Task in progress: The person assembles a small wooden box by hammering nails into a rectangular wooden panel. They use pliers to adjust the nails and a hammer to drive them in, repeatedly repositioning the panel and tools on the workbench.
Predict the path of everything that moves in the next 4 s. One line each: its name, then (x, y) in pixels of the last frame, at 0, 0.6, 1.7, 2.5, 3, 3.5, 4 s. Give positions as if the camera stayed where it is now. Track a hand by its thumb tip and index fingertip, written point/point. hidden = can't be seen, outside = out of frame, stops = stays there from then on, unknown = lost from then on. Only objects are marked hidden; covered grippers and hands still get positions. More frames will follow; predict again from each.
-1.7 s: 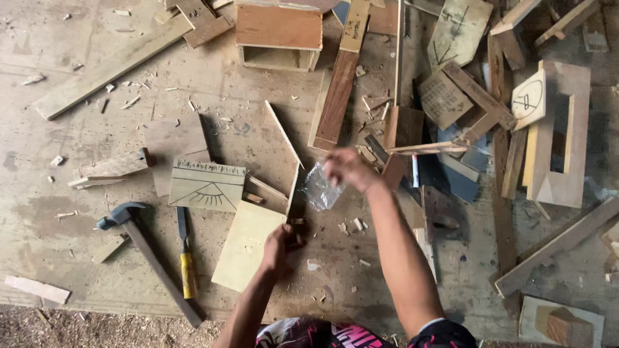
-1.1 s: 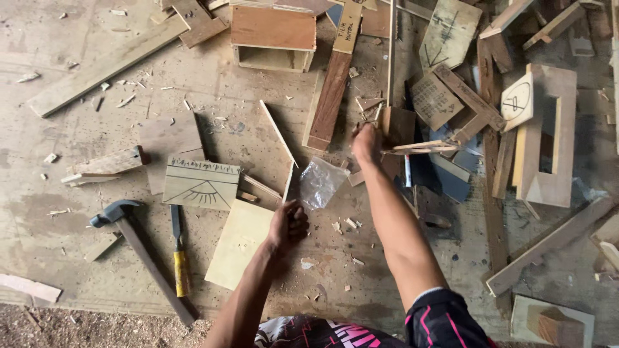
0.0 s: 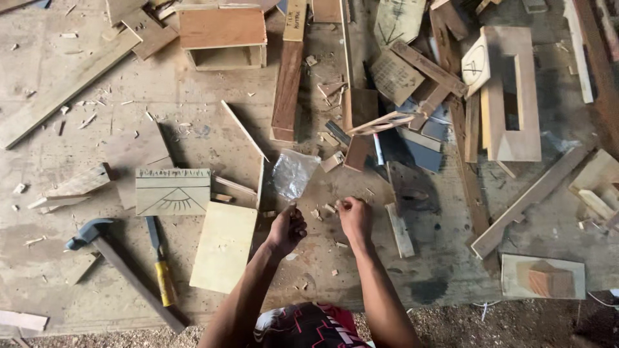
pale yellow rectangular wooden panel: (223, 246) (223, 246) (217, 244) (182, 253) outside outside outside
thin pinkish wood strip: (22, 320) (22, 320) (22, 320) outside outside outside outside
left hand: (293, 205)/(292, 216) (288, 217)/(293, 225) (152, 313)/(153, 332) (31, 330)/(29, 346) outside outside (20, 299)/(29, 294)
right hand: (337, 201)/(342, 202) (301, 224)/(299, 224) (231, 249)/(251, 250) (198, 242)/(210, 242) (35, 280)/(50, 272) (23, 308)/(27, 300) (108, 286)/(117, 267)

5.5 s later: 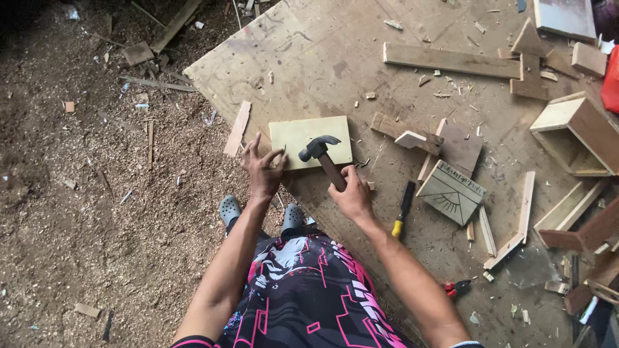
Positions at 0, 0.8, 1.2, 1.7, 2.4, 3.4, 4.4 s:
claw hammer with dark wooden handle: (329, 167) (320, 165) (314, 166) (315, 163) (314, 164) (316, 163) (322, 162)
left hand: (288, 158)/(283, 154) (287, 158)/(282, 160) (290, 160)/(283, 163) (290, 160)/(284, 163) (289, 160)/(284, 163) (261, 161)/(256, 159) (284, 155)/(281, 151)
right hand: (332, 183)/(343, 174) (321, 181)/(328, 166) (318, 182)/(323, 167) (318, 179)/(324, 165) (320, 179)/(326, 166) stops

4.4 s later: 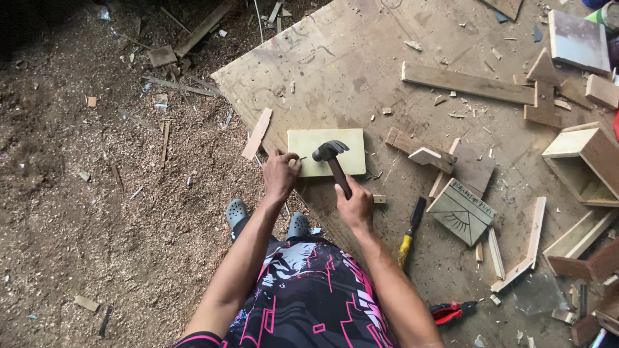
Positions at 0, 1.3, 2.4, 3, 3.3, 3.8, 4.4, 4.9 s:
claw hammer with dark wooden handle: (337, 171) (328, 177) (327, 176) (329, 173) (327, 174) (327, 177) (330, 174) (376, 195)
left hand: (299, 162)/(297, 158) (301, 170)/(302, 165) (300, 172)/(298, 163) (300, 175)/(297, 163) (302, 176)/(298, 163) (300, 175)/(298, 163) (301, 168)/(298, 163) (303, 160)/(303, 157)
right hand: (337, 184)/(342, 173) (331, 192)/(337, 179) (330, 191)/(334, 178) (330, 190)/(336, 177) (329, 191)/(334, 178) (330, 190)/(334, 179) (332, 190)/(337, 179) (370, 208)/(379, 201)

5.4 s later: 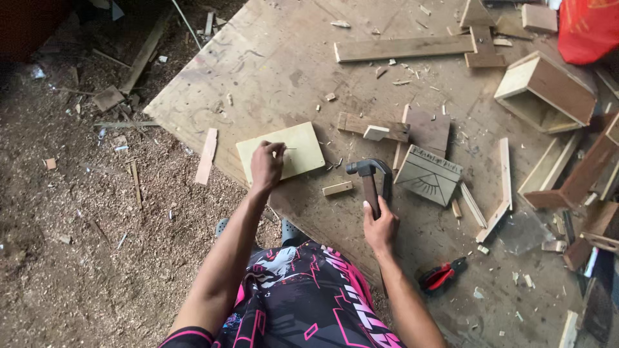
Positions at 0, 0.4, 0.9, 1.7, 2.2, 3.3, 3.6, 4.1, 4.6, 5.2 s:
claw hammer with dark wooden handle: (369, 189) (378, 198) (370, 195) (346, 179) (312, 175) (313, 177) (307, 177) (300, 177) stops
small metal nail: (289, 148) (312, 145) stops
small metal nail: hidden hidden hidden (280, 157) (266, 168) (271, 165) (271, 167) (273, 173) stops
left hand: (283, 146)/(282, 144) (326, 173)/(327, 169) (332, 170)/(332, 164) (279, 160)/(279, 156) (268, 172)/(264, 171) (269, 168)/(266, 168) (268, 170)/(267, 169) (274, 172)/(270, 171) (271, 174)/(271, 178) (271, 173)/(272, 172)
right hand: (365, 202)/(377, 195) (373, 210)/(385, 203) (365, 208)/(377, 201) (345, 195)/(351, 189) (315, 191)/(318, 179) (317, 192)/(322, 180) (309, 192)/(316, 178) (304, 190)/(308, 175) stops

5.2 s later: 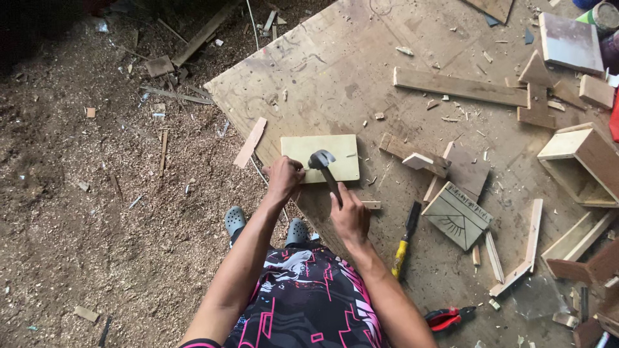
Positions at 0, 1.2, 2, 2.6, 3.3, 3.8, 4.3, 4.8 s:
small metal nail: (307, 170) (308, 170) (306, 168) (304, 166) (304, 166) (307, 160) stops
left hand: (303, 171)/(304, 169) (303, 171)/(301, 170) (300, 171)/(297, 171) (294, 173)/(294, 166) (292, 154)/(294, 147) (304, 162)/(309, 157) (302, 163)/(306, 158) (308, 167)/(307, 160)

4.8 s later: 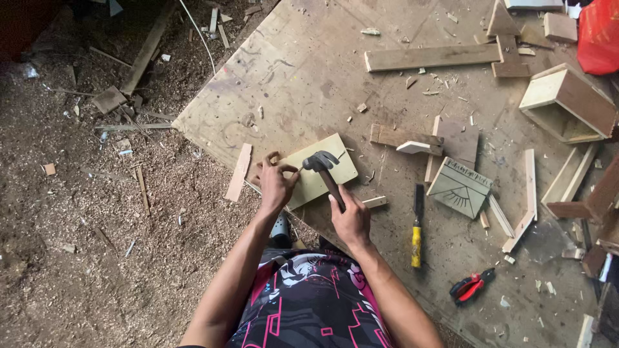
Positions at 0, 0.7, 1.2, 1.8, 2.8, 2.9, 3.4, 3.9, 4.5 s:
small metal nail: (300, 169) (303, 173) (302, 175) (304, 174) (302, 172) (304, 172) (301, 171) (301, 172) (288, 176)
left hand: (300, 178)/(297, 171) (301, 180)/(299, 173) (300, 182)/(299, 174) (303, 183)/(300, 177) (299, 179)/(298, 178) (298, 179)/(297, 177) (298, 180)/(296, 176) (298, 180)/(296, 177) (282, 172)/(287, 164)

